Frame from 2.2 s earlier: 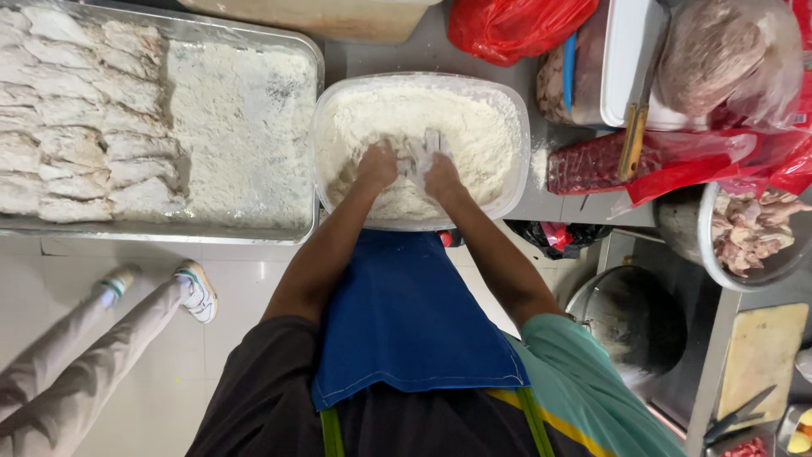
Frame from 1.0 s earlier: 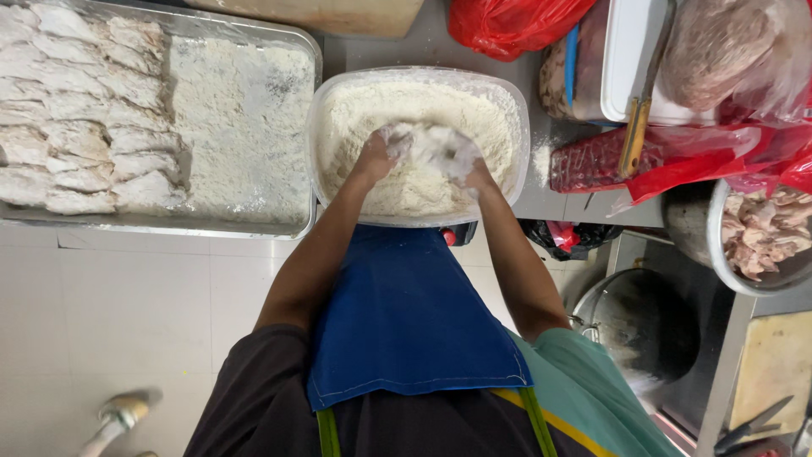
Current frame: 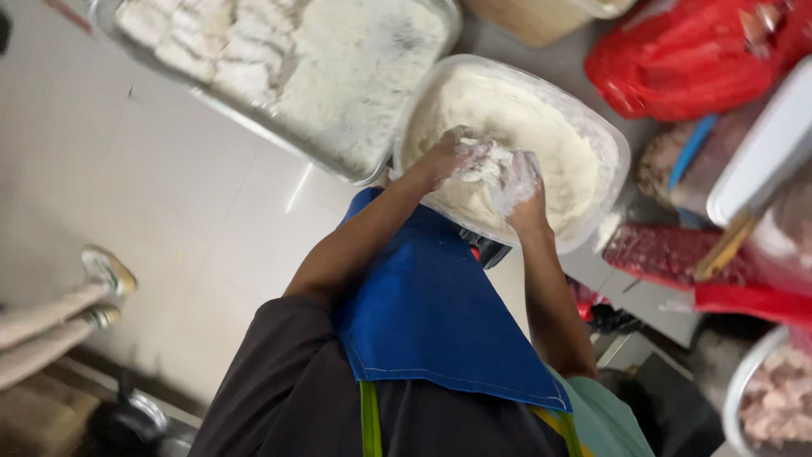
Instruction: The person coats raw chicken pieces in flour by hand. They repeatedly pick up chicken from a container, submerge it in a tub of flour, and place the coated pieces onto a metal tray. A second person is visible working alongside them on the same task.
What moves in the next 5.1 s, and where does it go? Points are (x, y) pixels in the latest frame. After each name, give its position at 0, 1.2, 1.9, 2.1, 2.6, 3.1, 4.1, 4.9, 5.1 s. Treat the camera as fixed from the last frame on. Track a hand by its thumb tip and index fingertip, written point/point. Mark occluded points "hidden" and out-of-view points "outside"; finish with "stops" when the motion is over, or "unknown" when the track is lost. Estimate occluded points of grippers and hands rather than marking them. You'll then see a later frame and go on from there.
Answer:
flour-coated chicken piece: (490, 163) (276, 98) hidden hidden hidden hidden (232, 106) stops
raw chicken piece: hidden hidden hidden hidden outside outside (486, 141) (477, 144) (465, 139)
raw chicken piece: hidden hidden hidden hidden outside outside (509, 165) (524, 179) (539, 156)
left hand: (477, 151)/(476, 135) (376, 139)/(387, 138) outside outside outside outside (491, 164)/(491, 121) (477, 150)/(471, 130) (459, 122)/(447, 105)
right hand: (490, 177)/(502, 156) (302, 114)/(296, 84) outside outside outside outside (489, 186)/(521, 153) (518, 192)/(516, 170) (538, 189)/(546, 165)

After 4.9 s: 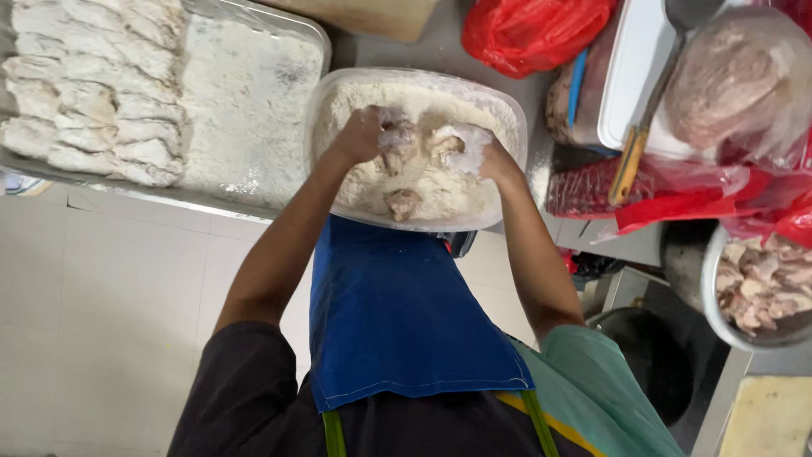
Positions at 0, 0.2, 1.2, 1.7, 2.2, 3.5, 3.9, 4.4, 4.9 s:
raw chicken piece: (397, 132) (388, 133) (410, 136) (386, 136) (382, 136) (387, 135) (381, 138) (397, 140) (388, 144)
raw chicken piece: (448, 146) (452, 120) (452, 120) (452, 120) (452, 120) (452, 120) (452, 120) hidden hidden
raw chicken piece: (402, 203) (402, 203) (445, 173) (460, 162) (449, 147) (436, 146) (445, 144) (415, 139) (423, 148)
left hand: (398, 136)/(388, 122) (375, 119)/(361, 108) (407, 148)/(403, 130) (392, 157)/(383, 147) (394, 164)/(383, 152) (385, 145)/(373, 136) (388, 164)/(375, 136) (393, 160)/(375, 133) (398, 145)/(368, 127)
right hand: (450, 161)/(441, 143) (467, 151)/(465, 127) (434, 181)/(450, 163) (466, 183)/(466, 159) (432, 180)/(440, 156) (438, 170)/(445, 148) (426, 174)/(442, 138) (419, 166)/(431, 148) (417, 175)/(430, 164)

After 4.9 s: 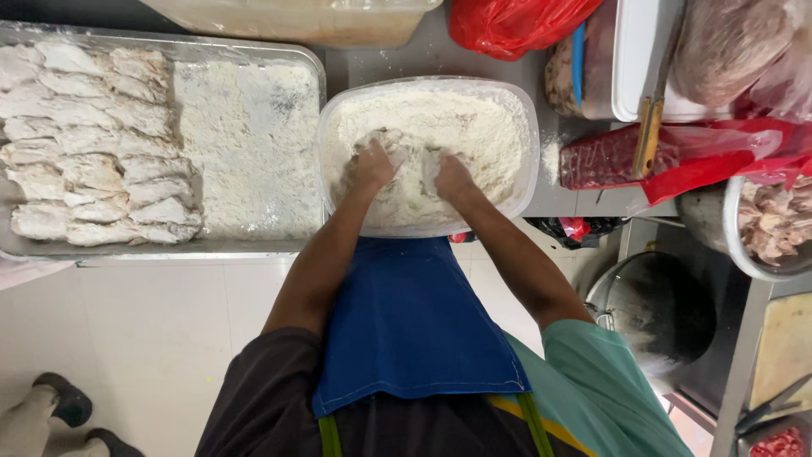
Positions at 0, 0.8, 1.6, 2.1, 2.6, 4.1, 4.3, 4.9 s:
raw chicken piece: (391, 152) (396, 155) (396, 142) (407, 140) (374, 141) (401, 150) (401, 145) (394, 145)
raw chicken piece: (433, 163) (429, 155) hidden hidden (451, 170) (463, 152) (460, 144) (450, 136)
left hand: (401, 153)/(367, 137) (400, 155)/(383, 148) (393, 154)/(384, 145) (400, 157)/(377, 126) (380, 147)/(364, 130) (419, 171)/(390, 143) (411, 170)/(405, 148) (405, 156)/(383, 149)
right hand: (425, 179)/(436, 165) (425, 157)/(432, 147) (416, 160)/(418, 148) (415, 150)/(417, 127) (439, 175)/(436, 156) (463, 170)/(467, 144) (450, 162)/(454, 137) (444, 131)/(447, 128)

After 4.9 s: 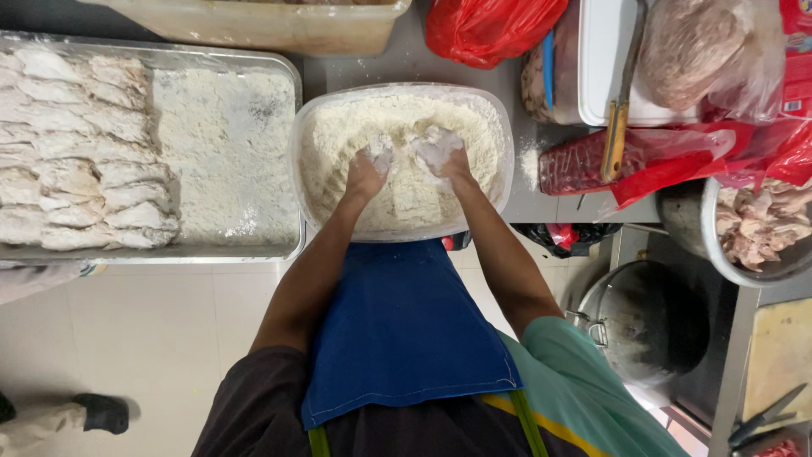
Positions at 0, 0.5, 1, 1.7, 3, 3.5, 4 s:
raw chicken piece: (378, 150) (400, 144) (413, 148) (374, 141) (382, 165) (368, 150) (375, 154)
raw chicken piece: (433, 140) (436, 138) (431, 151) (430, 146) (461, 138) (421, 153) (429, 147)
left hand: (389, 160)/(368, 154) (408, 160)/(385, 137) (407, 150)/(398, 133) (378, 158)/(376, 141) (388, 142)/(384, 151) (371, 166)/(363, 148) (391, 168)/(366, 140)
right hand: (426, 135)/(431, 132) (437, 132)/(431, 119) (432, 155)/(434, 131) (426, 166)/(429, 159) (443, 148)/(458, 124) (401, 167)/(431, 138) (426, 167)/(426, 135)

